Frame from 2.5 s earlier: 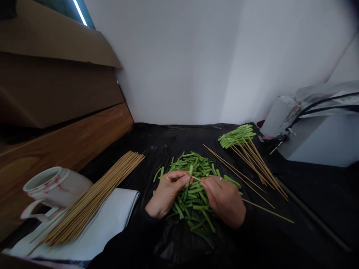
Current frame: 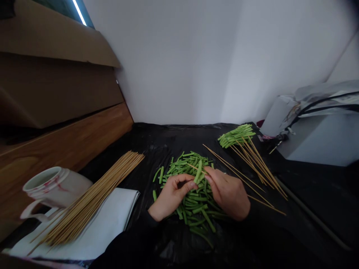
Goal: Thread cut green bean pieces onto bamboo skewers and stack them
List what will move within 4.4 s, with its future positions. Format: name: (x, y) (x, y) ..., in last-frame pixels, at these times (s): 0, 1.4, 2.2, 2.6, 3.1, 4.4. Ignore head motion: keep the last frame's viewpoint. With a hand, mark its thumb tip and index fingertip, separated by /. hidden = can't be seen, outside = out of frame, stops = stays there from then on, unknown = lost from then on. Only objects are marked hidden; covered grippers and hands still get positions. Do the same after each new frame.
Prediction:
bamboo skewer: (237, 190) (240, 193) (243, 194) (244, 194) (241, 198) (231, 197)
green bean piece: (190, 186) (184, 168) (185, 166) (187, 168) (189, 169) (184, 175)
left hand: (200, 184)/(200, 187) (185, 170)/(187, 169) (184, 171)/(185, 169) (187, 173)/(186, 170) (190, 176)/(190, 173) (195, 181)/(193, 179)
right hand: (208, 177)/(203, 169) (208, 181)/(201, 175) (208, 183)/(200, 176) (209, 182)/(201, 178) (207, 184)/(201, 184) (203, 187)/(201, 192)

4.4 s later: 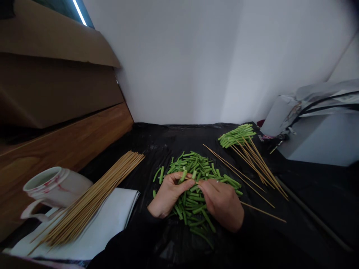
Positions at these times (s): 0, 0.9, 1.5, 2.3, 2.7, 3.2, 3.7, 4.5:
bamboo skewer: (231, 197) (243, 192) (272, 189) (247, 183) (231, 188) (237, 186) (239, 192) (241, 192)
green bean piece: (194, 175) (200, 172) (222, 173) (215, 164) (202, 173) (204, 171) (200, 177) (200, 177)
green bean piece: (183, 176) (197, 169) (218, 172) (212, 164) (200, 172) (201, 168) (196, 175) (196, 176)
green bean piece: hidden hidden hidden (207, 171) (198, 179) (180, 164) (182, 166) (182, 169)
left hand: (195, 182)/(193, 179) (194, 178)/(194, 172) (189, 175)/(192, 171) (188, 171)/(193, 173) (198, 183)/(196, 179) (181, 168)/(183, 168) stops
right hand: (203, 187)/(200, 193) (210, 176)/(209, 181) (232, 175)/(231, 181) (219, 174)/(218, 176) (208, 179)/(207, 180) (212, 176)/(206, 173) (209, 181)/(202, 180) (209, 181)/(203, 181)

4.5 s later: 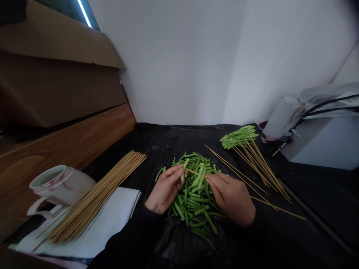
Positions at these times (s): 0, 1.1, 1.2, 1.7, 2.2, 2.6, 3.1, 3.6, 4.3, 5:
bamboo skewer: (243, 194) (246, 197) (246, 198) (243, 199) (241, 201) (242, 197) (248, 194) (247, 194) (270, 194) (252, 187)
green bean piece: (203, 178) (202, 179) (203, 177) (202, 179) (201, 180) (205, 173) (210, 171) (209, 171) (226, 160) (218, 161)
green bean piece: (199, 176) (198, 177) (199, 176) (198, 178) (197, 178) (202, 172) (206, 168) (206, 169) (223, 158) (216, 160)
green bean piece: (185, 169) (186, 170) (188, 170) (188, 171) (193, 172) (200, 169) (204, 167) (203, 167) (220, 156) (213, 158)
left hand: (184, 170)/(184, 166) (186, 172)/(186, 169) (187, 173)/(187, 170) (188, 174)/(189, 171) (192, 177)/(192, 175) (197, 180)/(196, 175) (200, 193)/(199, 189) (192, 176)/(191, 170) (192, 180)/(190, 172) (192, 182)/(195, 180)
right hand: (212, 182)/(205, 182) (211, 184)/(205, 183) (211, 184)/(205, 184) (211, 185)/(205, 188) (210, 186)/(204, 190) (213, 181)/(207, 181) (216, 176)/(212, 177) (215, 178)/(210, 174) (231, 165)/(228, 164) (224, 166)/(222, 168)

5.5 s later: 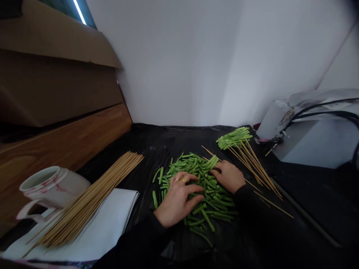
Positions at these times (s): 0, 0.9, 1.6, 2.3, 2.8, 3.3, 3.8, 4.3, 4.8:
bamboo skewer: (246, 187) (232, 181) (243, 179) (234, 180) (230, 182) (234, 180) (237, 181) (240, 183) (241, 184)
green bean piece: (214, 163) (206, 169) (212, 161) (209, 162) (204, 169) (208, 165) (205, 169) (202, 171) (202, 172)
green bean piece: (212, 161) (204, 169) (209, 159) (207, 161) (201, 169) (205, 163) (202, 167) (198, 170) (198, 170)
green bean piece: (210, 161) (201, 168) (207, 158) (205, 160) (198, 167) (202, 161) (198, 166) (195, 169) (195, 169)
green bean piece: hidden hidden hidden (201, 171) (195, 168) (186, 164) stops
left hand: (203, 198)/(204, 192) (192, 189)/(193, 184) (204, 194)/(205, 183) (194, 170)/(195, 172) (198, 175)/(197, 171) (188, 165)/(188, 166) (186, 165)/(187, 162) (185, 164)/(184, 162) (184, 164)/(184, 163)
right hand: (213, 170)/(214, 171) (206, 175)/(208, 182) (216, 165)/(216, 170) (213, 168)/(211, 173) (206, 174)/(203, 173) (212, 171)/(209, 170) (212, 173)/(205, 168) stops

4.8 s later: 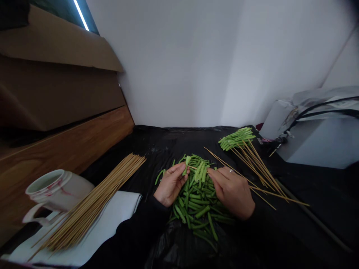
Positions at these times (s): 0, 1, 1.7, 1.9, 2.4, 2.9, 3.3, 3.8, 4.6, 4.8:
bamboo skewer: (246, 186) (245, 189) (246, 190) (245, 190) (245, 192) (243, 193) (235, 190) (228, 187) stops
green bean piece: (205, 173) (204, 173) (203, 175) (203, 175) (202, 175) (202, 176) (201, 178) (200, 179) (196, 172) (195, 172)
green bean piece: (201, 172) (201, 171) (200, 173) (199, 173) (199, 173) (198, 175) (196, 170) (189, 168) stops
green bean piece: (198, 171) (198, 170) (197, 172) (197, 172) (196, 172) (196, 173) (192, 169) (185, 167) stops
green bean piece: (186, 164) (186, 165) (187, 165) (188, 165) (190, 166) (194, 168) (187, 169) (182, 167) (184, 163) (183, 164)
left hand: (187, 166)/(186, 165) (186, 164)/(185, 164) (188, 167)/(187, 165) (189, 168)/(188, 167) (191, 169)/(190, 168) (194, 171)/(193, 173) (198, 176)/(197, 173) (196, 173)/(192, 174) (192, 171)/(191, 170) (194, 172)/(194, 172)
right hand: (213, 177)/(207, 172) (213, 178)/(206, 174) (213, 179)/(206, 177) (212, 179)/(206, 178) (212, 180)/(205, 177) (211, 182)/(203, 176) (208, 183)/(201, 177) (209, 183)/(201, 181) (210, 181)/(205, 183) (210, 181)/(205, 185)

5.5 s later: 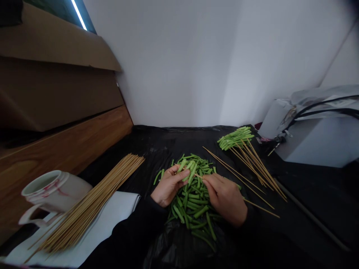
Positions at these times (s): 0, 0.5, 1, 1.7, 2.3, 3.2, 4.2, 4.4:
bamboo skewer: (226, 189) (230, 190) (234, 191) (242, 189) (229, 178) (232, 170) (236, 179) (235, 185)
green bean piece: (193, 173) (194, 172) (200, 172) (209, 178) (211, 171) (218, 160) (214, 164) (211, 167)
green bean piece: (190, 168) (191, 170) (196, 172) (206, 177) (207, 170) (214, 158) (211, 161) (208, 165)
green bean piece: (186, 167) (188, 169) (192, 171) (203, 177) (203, 169) (211, 157) (209, 159) (205, 163)
green bean piece: (182, 164) (186, 164) (189, 170) (200, 175) (199, 169) (207, 155) (206, 157) (202, 161)
left hand: (190, 171)/(189, 171) (187, 166)/(192, 167) (199, 179)/(199, 177) (205, 194)/(210, 186) (207, 190)/(202, 186) (215, 205)/(215, 203) (207, 191)/(209, 190) (198, 176)/(195, 175)
right hand: (207, 182)/(201, 183) (207, 180)/(203, 184) (206, 180)/(203, 181) (221, 191)/(217, 187) (210, 179)/(212, 179) (218, 167)/(218, 168) (217, 169)/(217, 173) (213, 173)/(214, 176)

